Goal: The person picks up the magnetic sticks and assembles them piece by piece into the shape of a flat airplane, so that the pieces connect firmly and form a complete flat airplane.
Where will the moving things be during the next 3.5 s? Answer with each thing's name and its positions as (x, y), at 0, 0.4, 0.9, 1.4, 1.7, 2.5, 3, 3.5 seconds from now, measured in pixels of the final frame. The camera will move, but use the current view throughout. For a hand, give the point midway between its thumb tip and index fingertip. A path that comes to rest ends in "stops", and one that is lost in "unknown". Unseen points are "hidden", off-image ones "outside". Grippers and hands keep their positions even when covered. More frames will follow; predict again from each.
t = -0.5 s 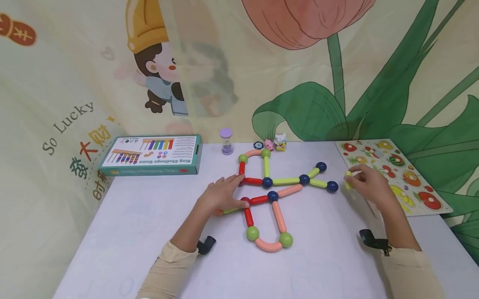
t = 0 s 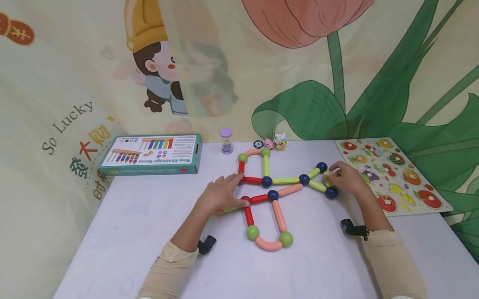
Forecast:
right hand: (327, 174) (325, 170) (322, 168) (319, 169) (323, 173) (296, 192) (296, 190) unknown

